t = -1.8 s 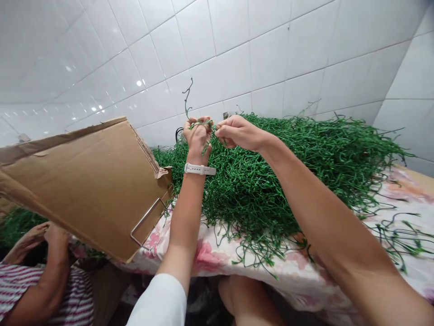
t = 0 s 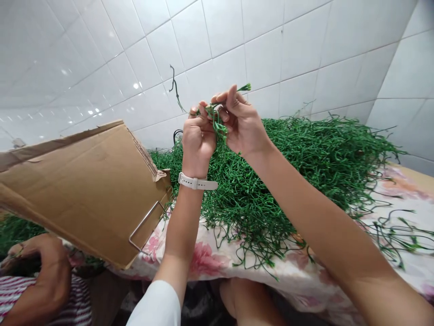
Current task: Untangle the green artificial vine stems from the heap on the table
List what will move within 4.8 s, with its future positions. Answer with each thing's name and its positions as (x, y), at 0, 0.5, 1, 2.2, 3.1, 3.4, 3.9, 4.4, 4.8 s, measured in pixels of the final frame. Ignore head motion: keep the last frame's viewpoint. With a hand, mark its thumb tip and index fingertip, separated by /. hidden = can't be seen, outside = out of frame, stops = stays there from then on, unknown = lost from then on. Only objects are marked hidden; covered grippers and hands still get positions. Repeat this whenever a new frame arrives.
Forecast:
long green vine stem with tangled sprigs: (203, 112) (215, 115) (207, 108) (228, 113) (225, 104) (196, 97) (175, 118) (199, 106) (196, 114)
left hand: (206, 113)/(200, 104) (211, 111)/(205, 103) (195, 101)/(198, 100) unknown
right hand: (228, 82)/(211, 105) (224, 84)/(215, 109) (232, 78)/(217, 99) (231, 91)/(253, 109) (232, 91)/(235, 99) (234, 102)/(239, 105) (224, 134)/(215, 121) (206, 116)/(214, 113) (218, 123)/(222, 117)

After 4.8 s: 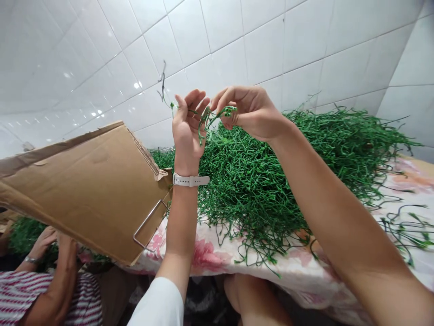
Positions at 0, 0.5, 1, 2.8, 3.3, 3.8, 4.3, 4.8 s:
long green vine stem with tangled sprigs: (193, 113) (196, 117) (208, 98) (136, 117) (165, 110) (165, 112) (85, 115) (153, 91)
left hand: (177, 91)/(195, 95) (170, 97)/(183, 116) (216, 95)/(205, 129) (123, 94)/(156, 124) (146, 93)/(168, 117) (149, 100)/(166, 121) (90, 91)/(143, 126) (148, 92)/(169, 119)
right hand: (214, 121)/(219, 115) (222, 104)/(225, 108) (238, 125)/(232, 127) unknown

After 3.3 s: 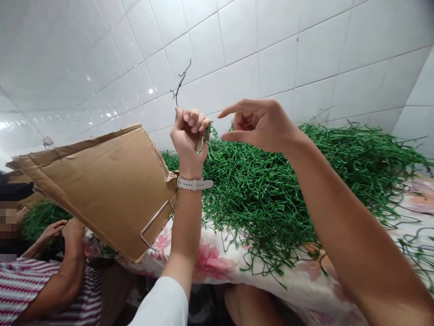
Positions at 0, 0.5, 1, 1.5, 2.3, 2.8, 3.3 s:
long green vine stem with tangled sprigs: (186, 116) (186, 118) (128, 118) (178, 99) (234, 101) (181, 106) (185, 105)
small green vine sprig: hidden hidden hidden hidden (242, 132) (267, 102) (283, 108)
left hand: (171, 100)/(188, 123) (172, 107)/(187, 126) (132, 98)/(173, 130) (173, 99)/(191, 124) (249, 106)/(227, 142) (191, 87)/(207, 123) (188, 86)/(207, 119)
right hand: (222, 138)/(220, 125) (221, 140)/(236, 142) (276, 123)/(277, 127) (266, 117)/(268, 128) (226, 142)/(242, 144) (248, 102)/(255, 115) (266, 104)/(273, 119)

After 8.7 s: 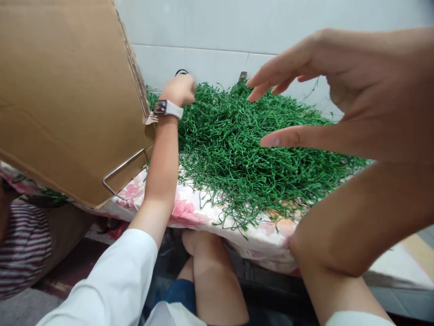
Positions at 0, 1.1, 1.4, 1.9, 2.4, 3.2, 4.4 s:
tangled bunch of green vine stems: hidden (273, 45) (290, 23) (288, 44) (322, 23) (359, 35) (304, 22)
left hand: (203, 100)/(191, 101) (264, 22)/(268, 8) outside (294, 60)/(279, 50) (300, 56)/(289, 35) (334, 74)/(291, 101) (321, 5)/(272, 58)
right hand: (266, 138)/(245, 93) (250, 78)/(280, 28) (278, 38)/outside (299, 26)/(318, 11) outside outside/(384, 4) outside/(316, 39)

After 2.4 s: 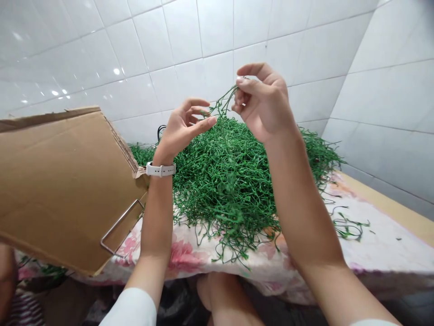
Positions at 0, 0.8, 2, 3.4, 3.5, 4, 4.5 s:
tangled bunch of green vine stems: (221, 105) (245, 105) (210, 108) (205, 126) (207, 116) (227, 107) (213, 135)
left hand: (219, 121)/(210, 110) (242, 126)/(230, 142) (212, 103)/(204, 125) (203, 124)/(197, 142) (204, 119)/(200, 137) (216, 129)/(210, 144) (216, 147)/(213, 155)
right hand: (234, 69)/(238, 75) (274, 44)/(253, 87) (228, 84)/(230, 105) unknown

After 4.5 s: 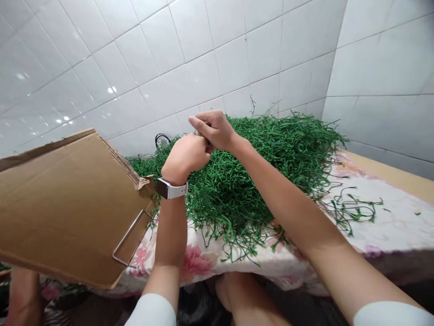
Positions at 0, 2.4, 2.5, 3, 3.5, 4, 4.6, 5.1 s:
tangled bunch of green vine stems: (202, 138) (179, 118) (178, 115) (191, 113) (197, 115) (200, 124) (200, 129) (228, 147)
left hand: (208, 149)/(207, 157) (175, 102)/(185, 119) (174, 100)/(186, 117) (191, 103)/(190, 118) (192, 96)/(195, 120) (198, 98)/(203, 123) (160, 96)/(182, 139) (225, 99)/(217, 141)
right hand: (185, 113)/(210, 127) (217, 95)/(222, 112) (203, 95)/(209, 114) (193, 74)/(197, 92) (196, 50)/(206, 94) (212, 24)/(215, 81) (224, 38)/(222, 86) (258, 37)/(263, 72)

